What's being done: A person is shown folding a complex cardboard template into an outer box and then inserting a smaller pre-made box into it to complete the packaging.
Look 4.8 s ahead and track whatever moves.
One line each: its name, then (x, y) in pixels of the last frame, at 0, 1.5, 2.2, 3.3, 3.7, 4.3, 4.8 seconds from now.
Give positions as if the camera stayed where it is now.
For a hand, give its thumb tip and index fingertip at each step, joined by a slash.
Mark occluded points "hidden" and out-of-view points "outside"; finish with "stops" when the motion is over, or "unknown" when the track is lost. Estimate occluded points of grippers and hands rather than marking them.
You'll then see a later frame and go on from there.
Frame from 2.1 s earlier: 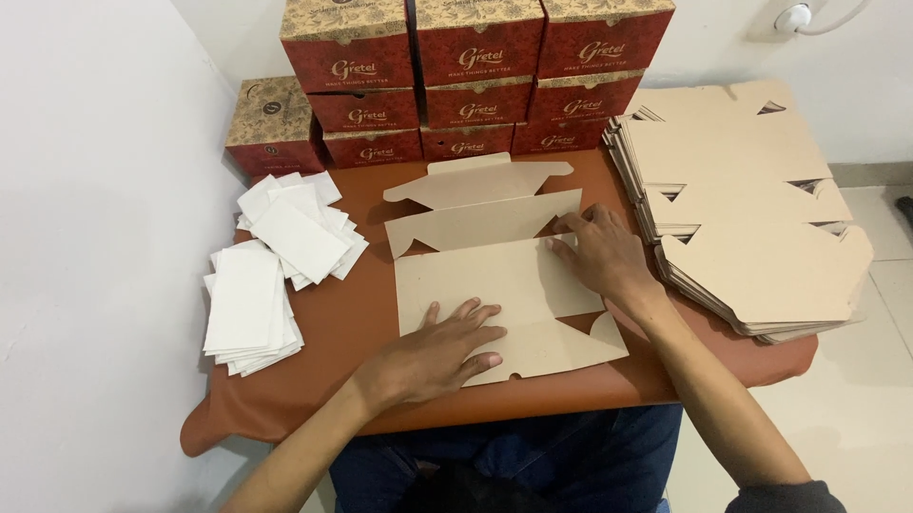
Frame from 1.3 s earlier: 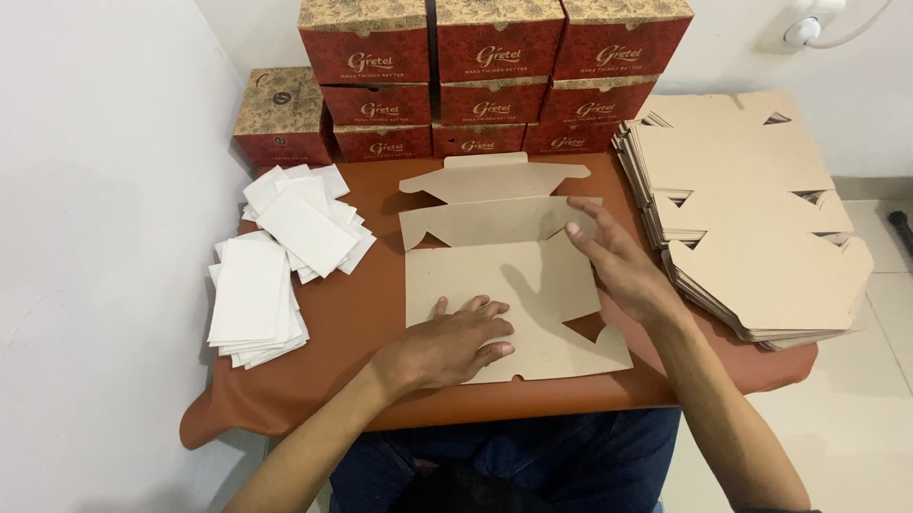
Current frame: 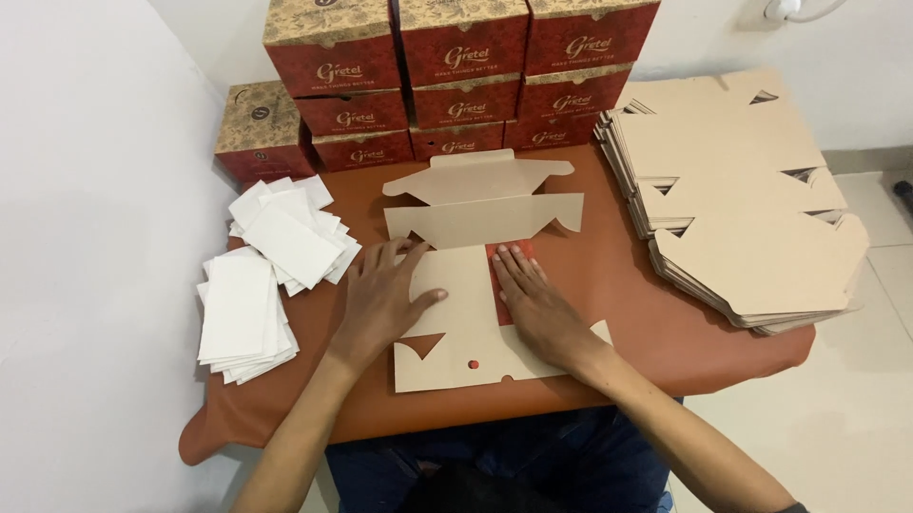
red and tan foldable cardboard box: (485, 274) (485, 275) (484, 272) (487, 269) (515, 243) (514, 236) (503, 231)
left hand: (437, 287)/(425, 247) (495, 317)/(477, 270) (446, 306)/(434, 269) (428, 266)/(423, 254) (465, 212)/(464, 198) (407, 277)/(441, 253) (441, 294)/(451, 287)
right hand: (503, 292)/(494, 260) (505, 294)/(493, 262) (515, 275)/(506, 260) (612, 253)/(609, 224) (642, 289)/(653, 250) (546, 276)/(541, 247) (518, 264)/(510, 262)

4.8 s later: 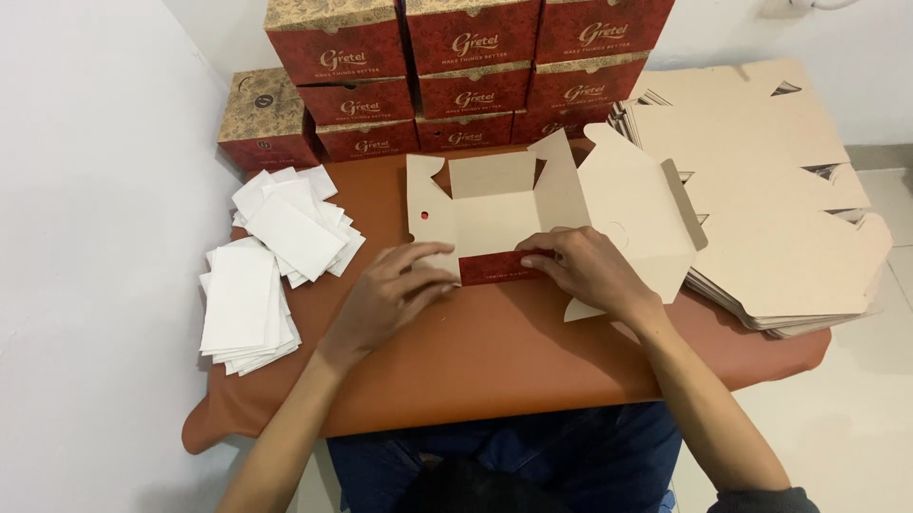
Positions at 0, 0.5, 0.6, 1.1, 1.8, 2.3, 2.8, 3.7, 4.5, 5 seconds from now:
left hand: (446, 288)/(457, 282) (475, 260)/(487, 249) (478, 261)/(489, 248) (479, 260)/(491, 244) (493, 269)/(500, 245) (494, 273)/(496, 255) (499, 284)/(497, 263) (504, 275)/(497, 266) stops
right hand: (526, 259)/(517, 257) (525, 257)/(513, 255) (526, 257)/(513, 255) (524, 255)/(500, 246) (524, 258)/(505, 246) (526, 261)/(507, 245) (635, 305)/(596, 289) (564, 254)/(576, 249) (552, 254)/(559, 247) (537, 264)/(541, 257)

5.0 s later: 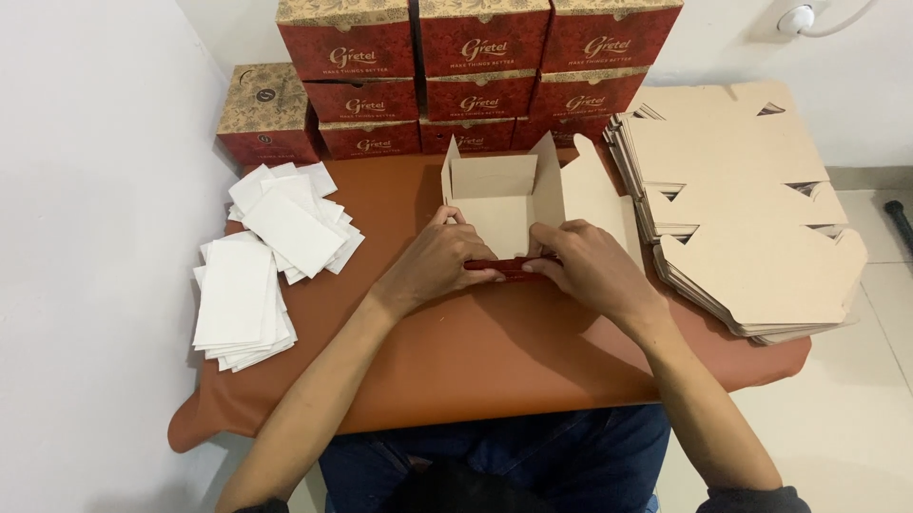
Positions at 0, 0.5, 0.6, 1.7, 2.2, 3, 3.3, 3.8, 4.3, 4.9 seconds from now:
red and tan foldable cardboard box: (505, 219) (501, 219) (501, 219) (497, 244) (500, 259) (510, 235) (516, 239) (513, 218) stops
left hand: (495, 276)/(495, 268) (494, 273)/(495, 268) (494, 272)/(494, 266) (507, 305)/(502, 285) (424, 261)/(458, 267) (488, 264)/(484, 260) (501, 281)/(503, 274) (493, 261)/(503, 241) (493, 269)/(517, 212) (494, 279)/(524, 210)
right hand: (536, 267)/(540, 260) (521, 273)/(522, 265) (521, 273)/(521, 265) (519, 287)/(526, 288) (555, 254)/(535, 248) (574, 299)/(537, 295) (560, 308)/(566, 296) (551, 249)/(557, 240) (548, 254)/(559, 244) (558, 251)/(577, 252)

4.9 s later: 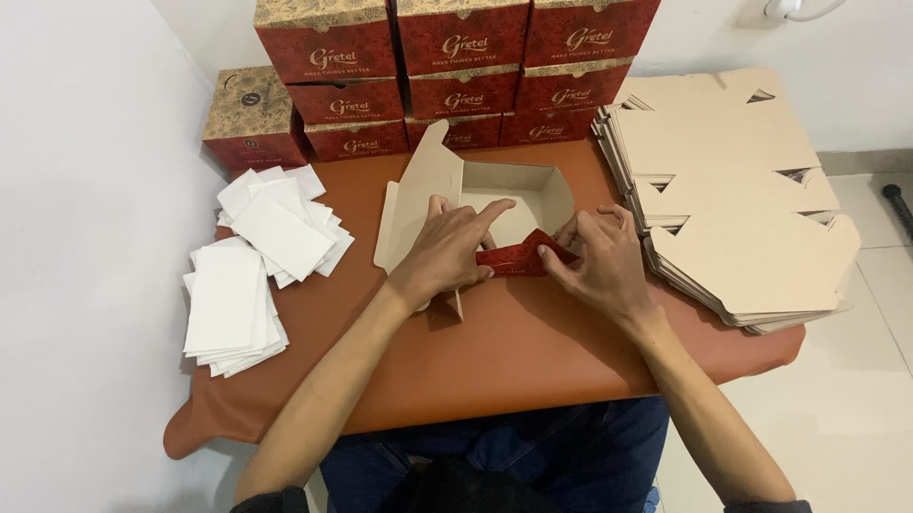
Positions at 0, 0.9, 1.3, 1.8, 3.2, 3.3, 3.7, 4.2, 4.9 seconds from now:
left hand: (483, 277)/(510, 207) (494, 275)/(510, 198) (495, 277)/(509, 197) (498, 259)/(513, 205) (470, 270)/(463, 264) (467, 269)/(459, 264) (470, 260)/(461, 258) (473, 261)/(468, 255) (485, 267)/(494, 243)
right hand: (545, 247)/(564, 248) (524, 254)/(533, 239) (523, 254)/(534, 243) (516, 257)/(526, 243) (519, 265)/(520, 253) (520, 264)/(521, 252) (518, 267)/(519, 254) stops

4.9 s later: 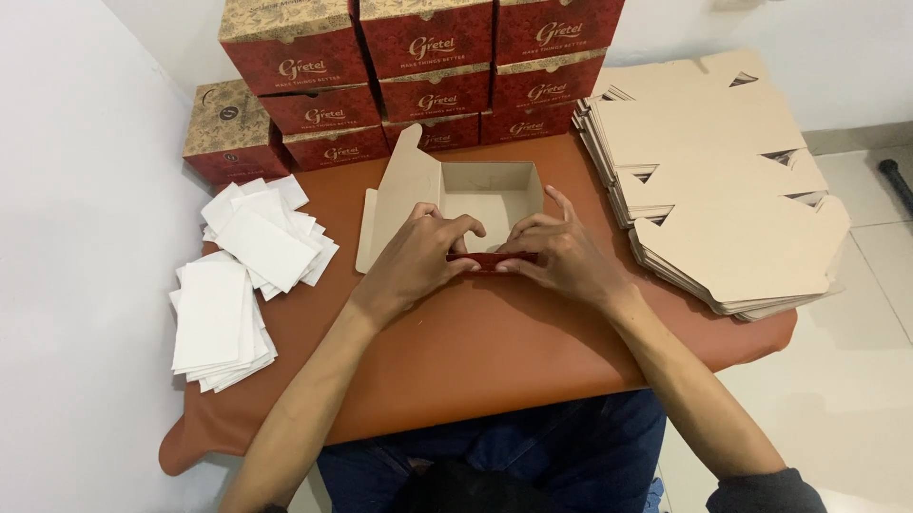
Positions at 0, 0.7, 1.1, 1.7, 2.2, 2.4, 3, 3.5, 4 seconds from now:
red and tan foldable cardboard box: (482, 217) (482, 217) (497, 252) (479, 245) (478, 235) (473, 243) (465, 222) (469, 225) (472, 231)
left hand: (470, 269)/(477, 244) (483, 272)/(488, 271) (448, 283)/(457, 292) (381, 188)/(372, 163) (391, 170)/(369, 139) (383, 175)/(373, 152) (382, 166)/(377, 148) (408, 204)/(407, 179) (425, 230)/(407, 178)
right hand: (498, 268)/(497, 255) (494, 281)/(503, 248) (545, 214)/(538, 186) (555, 176)/(571, 137) (529, 145)/(542, 100) (534, 160)/(545, 115) (539, 142)/(551, 92) (538, 189)/(529, 141) (530, 220)/(508, 175)

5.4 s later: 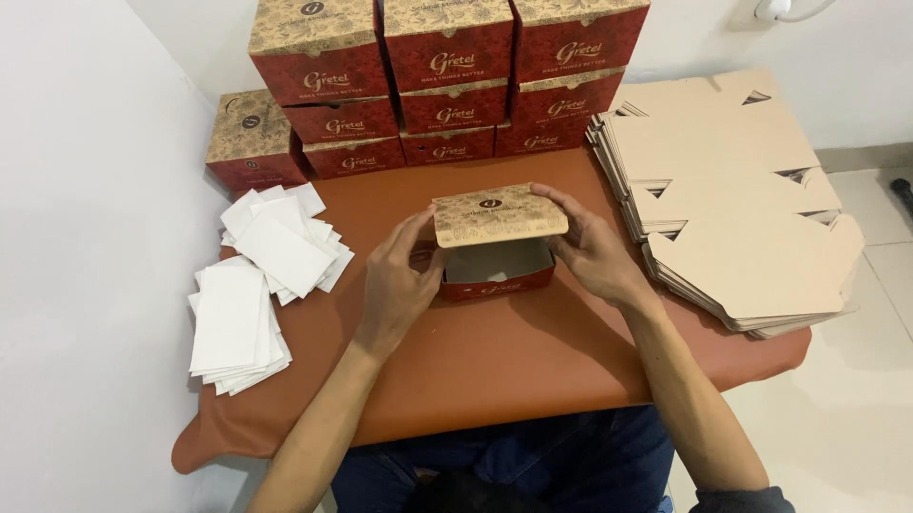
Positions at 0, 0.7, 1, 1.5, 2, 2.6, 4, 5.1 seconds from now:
left hand: (445, 246)/(434, 206) (437, 294)/(443, 221) (436, 264)/(461, 224) (472, 294)/(473, 240) (462, 275)/(468, 242) (462, 283)/(471, 244) (456, 277)/(471, 244) (459, 280)/(476, 249)
right hand: (546, 243)/(533, 185) (540, 276)/(521, 202) (518, 288)/(508, 207) (512, 279)/(502, 214) (513, 268)/(505, 225) (509, 280)/(507, 233) (517, 264)/(507, 239) (532, 271)/(514, 224)

